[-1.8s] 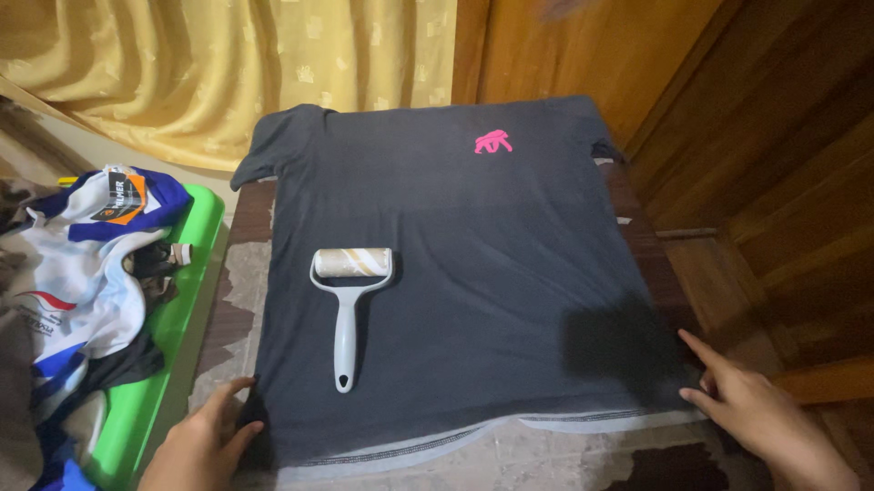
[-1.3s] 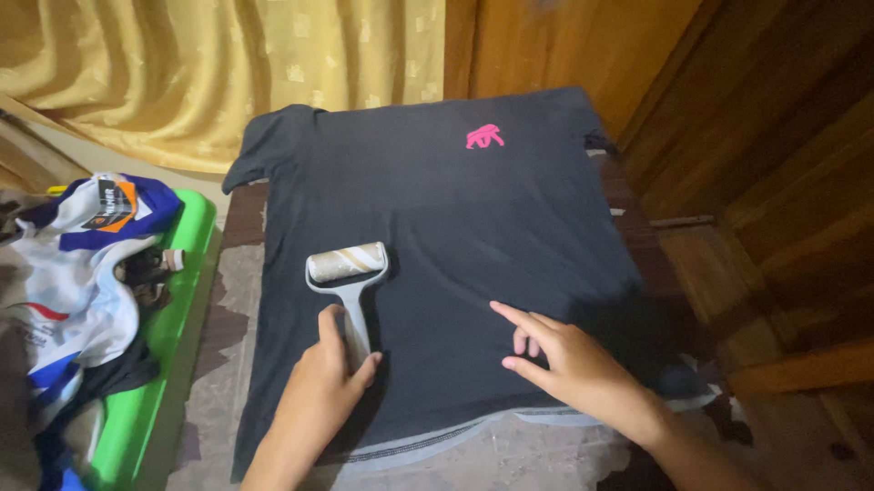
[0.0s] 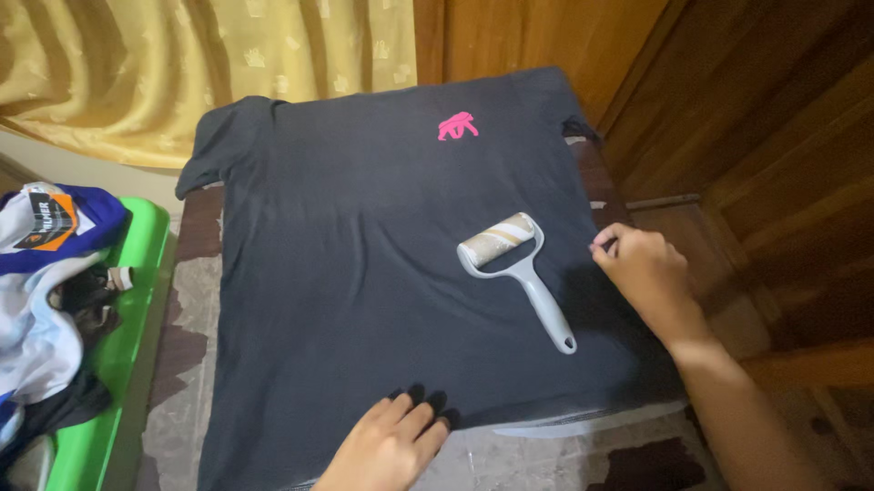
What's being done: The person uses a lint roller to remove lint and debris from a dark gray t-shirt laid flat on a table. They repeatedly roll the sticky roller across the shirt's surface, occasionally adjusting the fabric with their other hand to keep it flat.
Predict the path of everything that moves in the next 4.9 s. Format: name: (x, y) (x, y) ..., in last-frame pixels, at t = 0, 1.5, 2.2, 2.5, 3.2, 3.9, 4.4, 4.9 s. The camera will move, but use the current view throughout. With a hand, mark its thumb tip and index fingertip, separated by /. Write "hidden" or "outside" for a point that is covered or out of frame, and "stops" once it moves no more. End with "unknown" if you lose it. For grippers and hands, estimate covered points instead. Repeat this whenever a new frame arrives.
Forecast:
gray lint roller: (513, 265) (513, 265) (579, 235) (615, 310) (606, 279) (556, 241) (585, 289) (591, 302)
left hand: (431, 440)/(441, 423) (472, 334)/(447, 254) (515, 309)/(489, 235) (512, 310)/(487, 236) (514, 306)/(490, 233) (506, 296)/(482, 235) (511, 322)/(482, 236) (499, 293)/(481, 238)
right hand: (593, 244)/(602, 242) (527, 309)/(558, 246) (592, 284)/(584, 232) (627, 336)/(624, 303) (616, 311)/(613, 276) (576, 271)/(559, 242) (621, 320)/(603, 292) (627, 333)/(610, 306)

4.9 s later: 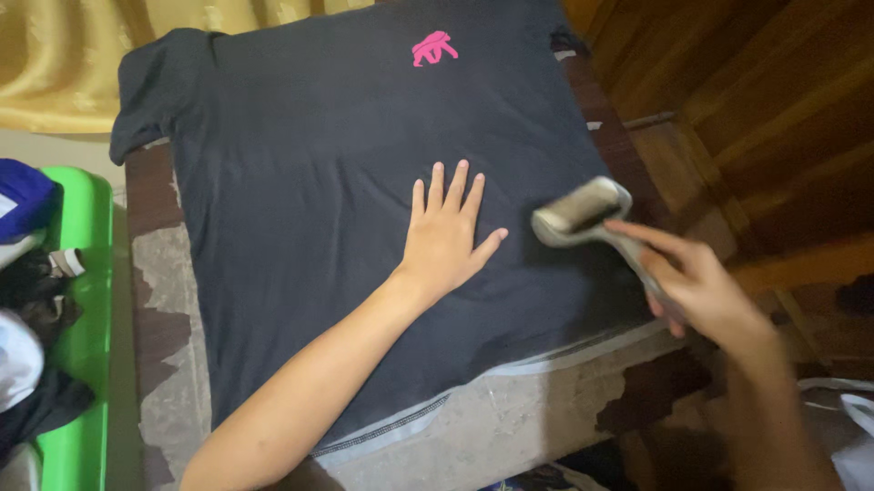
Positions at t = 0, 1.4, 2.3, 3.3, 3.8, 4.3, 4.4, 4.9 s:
gray lint roller: (594, 228) (565, 203) (582, 203) (541, 227) (512, 187) (577, 293) (563, 269) (545, 253)
left hand: (502, 230)/(476, 174) (520, 282)/(475, 192) (480, 372)/(445, 266) (488, 277)/(464, 207) (488, 276)/(460, 206) (486, 288)/(457, 213) (486, 295)/(458, 215) (489, 295)/(458, 212)
right hand: (636, 254)/(615, 228) (602, 234)/(576, 205) (616, 239)/(597, 206) (580, 267)/(558, 234) (540, 220)/(519, 185) (615, 331)/(590, 293) (599, 314)/(576, 276) (578, 296)/(560, 258)

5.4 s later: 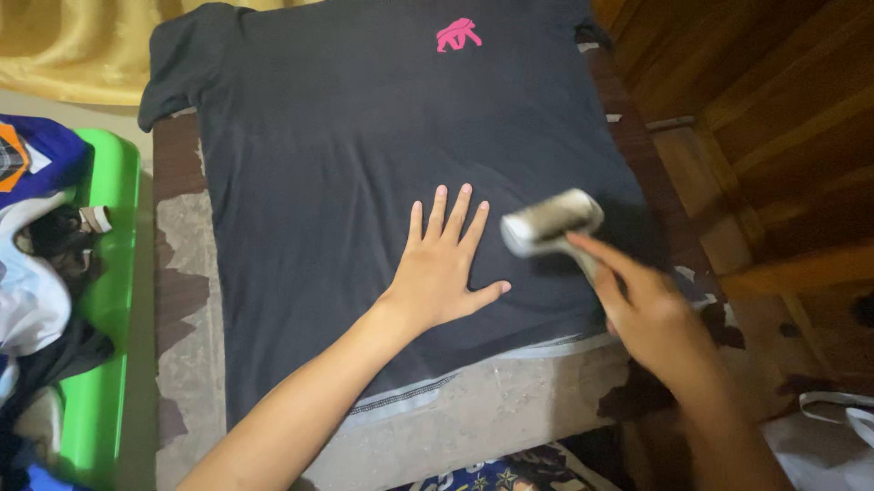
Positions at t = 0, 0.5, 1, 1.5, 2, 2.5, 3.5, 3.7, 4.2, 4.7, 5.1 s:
gray lint roller: (560, 239) (585, 278) (548, 212) (592, 294) (587, 233) (573, 206) (582, 212) (613, 265) (594, 196) (630, 254) (594, 197)
left hand: (504, 288)/(480, 204) (502, 276)/(477, 201) (498, 264)/(476, 198) (501, 273)/(492, 205) (502, 274)/(492, 208) (506, 279)/(490, 206) stops
right hand: (589, 271)/(574, 238) (618, 322)/(597, 284) (575, 231)/(558, 212) (642, 326)/(613, 295) (621, 265)/(601, 237) (606, 244)/(585, 213) (618, 244)/(597, 217) (654, 305)/(634, 278) (632, 227)/(610, 201) (670, 294)/(653, 266) (629, 235)/(609, 203)

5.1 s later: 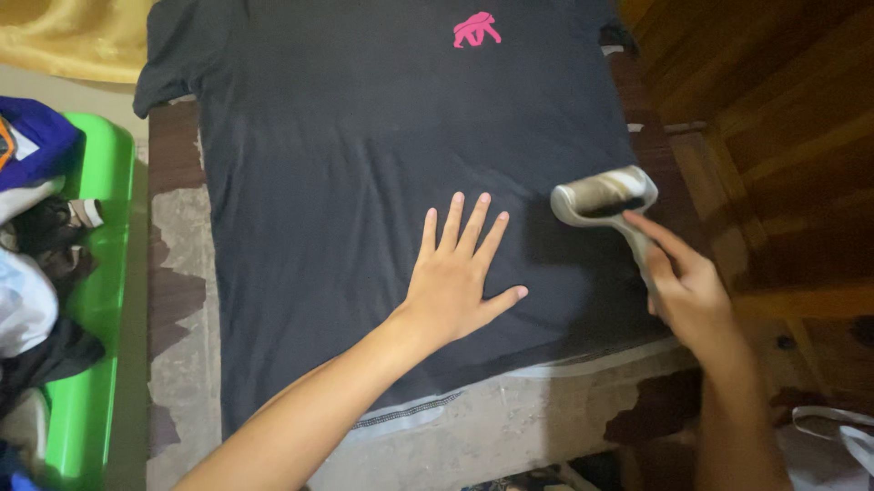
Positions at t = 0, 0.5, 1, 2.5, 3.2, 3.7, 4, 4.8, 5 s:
gray lint roller: (612, 213) (647, 274) (653, 285) (591, 246) (571, 233) (617, 319) (588, 269) (588, 291) (557, 247)
left hand: (521, 291)/(500, 213) (519, 291)/(499, 212) (520, 291)/(502, 212) (523, 311)/(495, 212) (521, 309)/(493, 214) (512, 285)/(493, 211) (507, 281)/(490, 211) (497, 268)/(490, 210) (498, 267)/(491, 210)
right hand: (647, 254)/(626, 220) (692, 318)/(668, 284) (696, 327)/(673, 297) (625, 287)/(602, 250) (602, 270)/(581, 234) (653, 369)/(635, 327) (622, 310)/(601, 271) (624, 331)/(605, 295) (587, 286)/(566, 252)

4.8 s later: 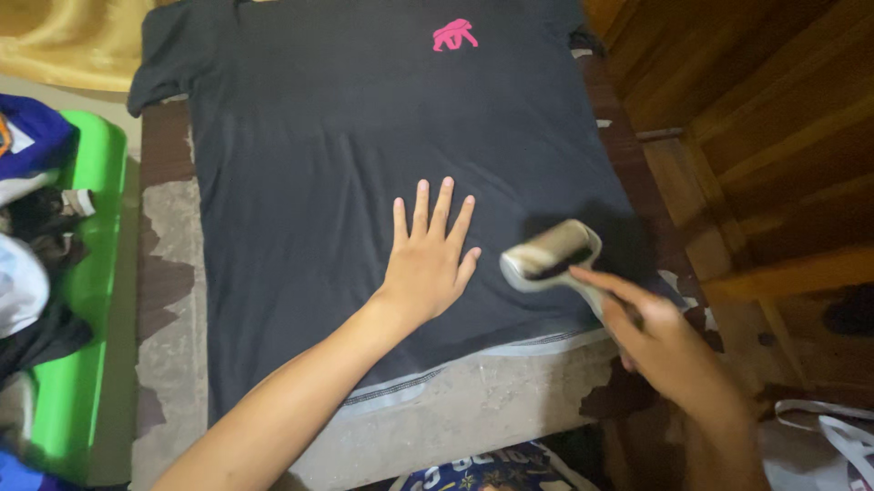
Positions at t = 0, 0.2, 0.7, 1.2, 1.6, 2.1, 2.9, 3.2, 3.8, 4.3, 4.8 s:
gray lint roller: (561, 271) (530, 231) (577, 298) (527, 232) (576, 311) (537, 254) (549, 272) (544, 266) (527, 236) (572, 307) (551, 266)
left hand: (477, 253)/(468, 198) (478, 253)/(470, 199) (479, 253)/(470, 199) (475, 249)/(465, 197) (474, 249)/(465, 196) (472, 243)/(467, 193) (473, 246)/(466, 192) (472, 244)/(465, 192) (470, 243)/(465, 191) (481, 272)/(467, 195) (491, 296)/(466, 195)
right hand: (594, 307)/(578, 276) (559, 266)/(540, 236) (611, 335)/(594, 303) (556, 275)/(537, 240) (612, 354)/(595, 317) (573, 294)/(550, 259) (579, 317)/(566, 282) (573, 312)/(557, 272) (557, 274)/(539, 244) (613, 351)/(596, 318) (584, 310)/(566, 275)

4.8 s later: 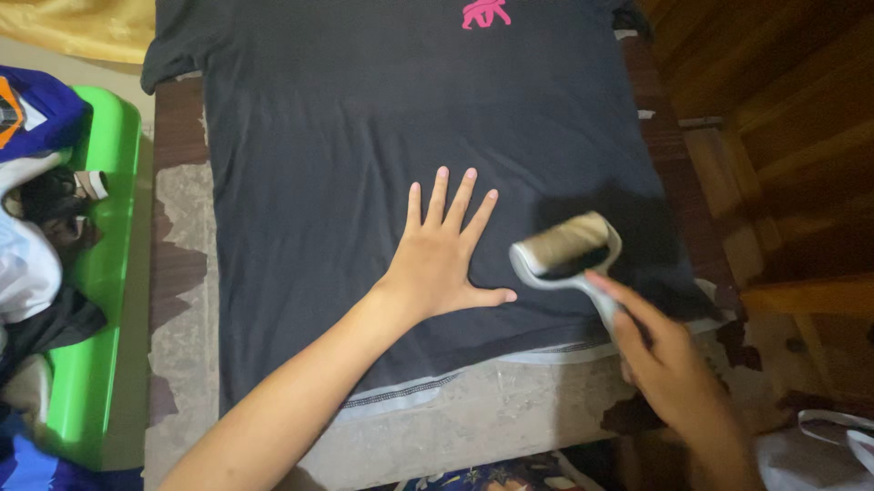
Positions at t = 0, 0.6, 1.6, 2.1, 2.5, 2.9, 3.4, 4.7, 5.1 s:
gray lint roller: (576, 270) (561, 248) (594, 272) (588, 261) (602, 293) (575, 251) (608, 289) (629, 287) (701, 234)
left hand: (511, 300)/(489, 191) (509, 300)/(486, 193) (518, 294)/(499, 200) (515, 296)/(496, 201) (515, 297)/(495, 199) (514, 296)/(494, 198) (514, 296)/(504, 205) (507, 331)/(498, 226) (478, 367)/(476, 339)
right hand: (610, 320)/(592, 281) (599, 293)/(574, 256) (629, 318)/(611, 280) (629, 308)/(608, 270) (630, 340)/(615, 302) (609, 298)/(588, 259) (651, 333)/(631, 301) (663, 339)/(654, 305) (686, 292)/(710, 260)

